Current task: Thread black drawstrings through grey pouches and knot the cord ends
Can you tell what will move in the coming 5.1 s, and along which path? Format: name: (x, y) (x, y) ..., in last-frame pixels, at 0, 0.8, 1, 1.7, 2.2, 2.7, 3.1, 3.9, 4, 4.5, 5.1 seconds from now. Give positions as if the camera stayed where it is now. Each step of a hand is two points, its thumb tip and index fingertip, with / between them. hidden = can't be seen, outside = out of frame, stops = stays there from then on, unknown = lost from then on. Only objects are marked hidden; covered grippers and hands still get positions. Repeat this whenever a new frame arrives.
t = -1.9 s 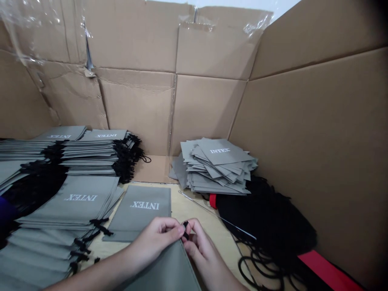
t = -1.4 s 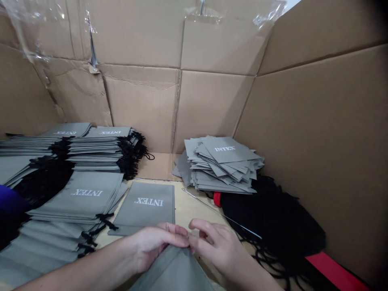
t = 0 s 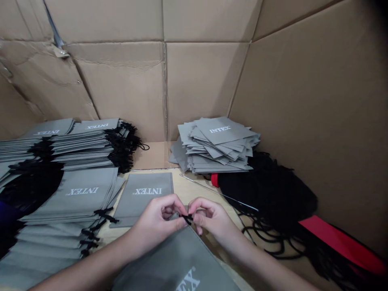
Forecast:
knotted black drawstring: (187, 218) (187, 218) (188, 220) (192, 226) (190, 222) (195, 225) (193, 220) (192, 222) (193, 217) (193, 213) (189, 216)
left hand: (190, 221)/(186, 217) (184, 218)/(187, 218) (184, 219)/(188, 221) (193, 229)/(194, 225) (188, 225)/(189, 222) (192, 229)/(189, 226) (191, 224)/(189, 224) (190, 226)/(186, 228) (187, 221)/(183, 227) (185, 218)/(190, 220) (192, 216)/(183, 229)
right hand: (189, 217)/(190, 215) (192, 213)/(190, 216) (191, 215)/(191, 219) (197, 225)/(197, 230) (191, 216)/(201, 234) (199, 211)/(211, 238) (197, 206)/(201, 232) (192, 210)/(203, 227) (195, 205)/(204, 222) (199, 196)/(197, 215) (191, 214)/(205, 234)

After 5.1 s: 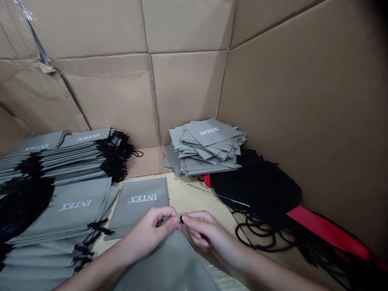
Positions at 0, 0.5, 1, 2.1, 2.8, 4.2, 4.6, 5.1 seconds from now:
grey INTEX pouch: (170, 267) (185, 265) (168, 281) (171, 278) (172, 265) (151, 269) (155, 271) (173, 268)
knotted black drawstring: (181, 219) (191, 219) (191, 232) hidden (187, 225) (179, 225) (187, 236) (185, 253)
left hand: (184, 218)/(177, 232) (188, 220)/(173, 234) (190, 230)/(175, 240) (184, 229)/(179, 246) (181, 225)/(173, 243) (176, 222)/(169, 238) (184, 234)/(174, 255) (192, 244)/(175, 271)
right hand: (183, 216)/(198, 235) (195, 210)/(214, 226) (180, 235)/(177, 239) (183, 234)/(199, 245) (188, 212)/(195, 246) (189, 204)/(194, 242) (179, 247)/(176, 242) (190, 255)/(195, 259)

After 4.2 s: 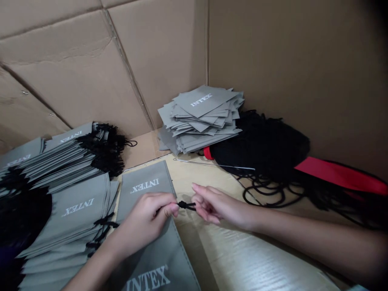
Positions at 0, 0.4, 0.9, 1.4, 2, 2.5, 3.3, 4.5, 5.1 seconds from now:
grey INTEX pouch: (155, 263) (161, 263) (174, 269) (186, 249) (60, 201) (79, 211) (72, 207) stops
knotted black drawstring: (184, 205) (194, 214) (193, 233) (198, 193) (107, 219) (110, 217) hidden hidden hidden
long metal threading needle: (215, 165) (215, 165) (215, 165) (215, 165) (215, 165) (215, 165) (212, 166) (174, 215) (189, 181)
black drawstring cord: hidden hidden hidden hidden hidden hidden hidden (151, 178) (120, 184)
left hand: (180, 203)/(176, 219) (190, 213)/(184, 235) (199, 223)/(185, 253) (191, 213)/(193, 191) (13, 223)/(13, 219) (47, 257)/(60, 241) (104, 223)/(120, 210) (142, 178)/(146, 185) (92, 179)/(93, 185)
right hand: (191, 182)/(202, 217) (187, 226)/(184, 221) (198, 236)/(205, 237) (197, 181)/(201, 189) (199, 172)/(197, 177) (188, 188)/(188, 194) (215, 163)/(212, 163) (183, 202)/(185, 206) (203, 171)/(197, 178)

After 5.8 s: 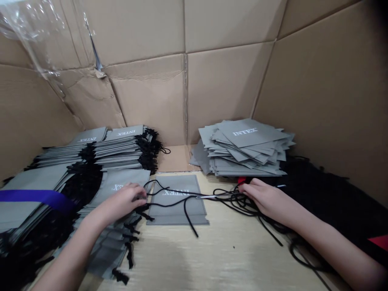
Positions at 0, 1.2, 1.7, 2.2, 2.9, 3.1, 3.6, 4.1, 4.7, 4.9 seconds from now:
long metal threading needle: (233, 194) (209, 199) (203, 206) (204, 209) (209, 220) (207, 239) (244, 222) (279, 206) (276, 217) (278, 221)
black drawstring cord: (187, 202) (175, 230) (175, 230) (176, 230) (184, 212) (188, 212) (195, 205) (212, 212) (205, 207) (206, 208)
left hand: (147, 200)/(147, 200) (165, 194)/(168, 192) (170, 197)/(169, 198) (172, 201)/(170, 196) (173, 199)/(171, 204) (184, 205)/(182, 211) (208, 227)/(201, 236) (209, 227)/(205, 217) (203, 219)/(201, 217) (200, 216)/(201, 219)
right hand: (251, 191)/(240, 192) (229, 207)/(216, 204) (225, 214)/(212, 212) (225, 217)/(212, 215) (230, 219)/(213, 217) (203, 242)/(190, 221) (202, 264)/(197, 255) (225, 207)/(226, 210) (221, 227)/(223, 221) (219, 228)/(221, 221)

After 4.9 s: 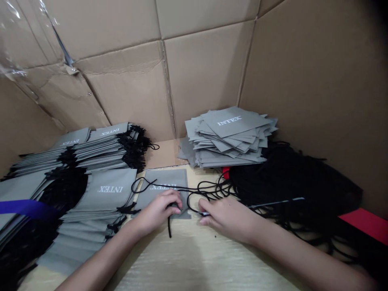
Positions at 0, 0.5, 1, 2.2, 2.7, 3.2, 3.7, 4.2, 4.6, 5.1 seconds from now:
long metal threading needle: (252, 207) (256, 208) (260, 211) (254, 212) (256, 218) (258, 220) (210, 196) (201, 205) (192, 195) (184, 196)
grey INTEX pouch: (162, 192) (161, 197) (163, 196) (171, 197) (170, 199) (171, 200) (159, 197) (162, 200) (177, 191) (176, 193)
black drawstring cord: (189, 200) (191, 201) (193, 200) (197, 197) (198, 201) (201, 199) (203, 214) (219, 222) (223, 224) (223, 225)
left hand: (182, 210)/(183, 212) (185, 213)/(191, 207) (187, 209)/(191, 210) (182, 210)/(189, 209) (182, 214)/(191, 212) (185, 217)/(197, 212) (178, 203)/(185, 201) (179, 210)/(185, 210) (164, 208)/(167, 190) (148, 197)/(146, 199)
right hand: (201, 219)/(204, 212) (204, 210)/(208, 215) (205, 207)/(208, 212) (202, 213)/(201, 211) (197, 221)/(195, 208) (204, 217)/(205, 226) (212, 196)/(217, 204) (214, 201)/(216, 207) (218, 190)/(215, 197) (210, 195)/(204, 197)

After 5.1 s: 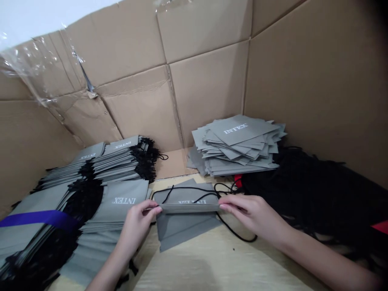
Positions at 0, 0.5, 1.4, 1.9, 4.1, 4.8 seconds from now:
long metal threading needle: (197, 206) (195, 209) (192, 200) (197, 195) (186, 228) (193, 207)
grey INTEX pouch: (188, 203) (186, 205) (191, 201) (197, 195) (192, 223) (196, 212)
black drawstring cord: (239, 236) (236, 236) (237, 237) (235, 236) (157, 259) (162, 245)
black drawstring cord: (185, 187) (185, 187) (176, 190) (154, 192) (159, 215) (180, 186)
left hand: (161, 207)/(159, 209) (157, 201)/(154, 203) (146, 194)/(151, 186) (142, 199)/(148, 202) (91, 183)/(90, 192) (153, 203)/(157, 206)
right hand: (223, 204)/(217, 207) (221, 208)/(224, 215) (221, 199)/(227, 208) (224, 192)/(227, 200) (222, 210)/(228, 220) (221, 199)/(227, 209)

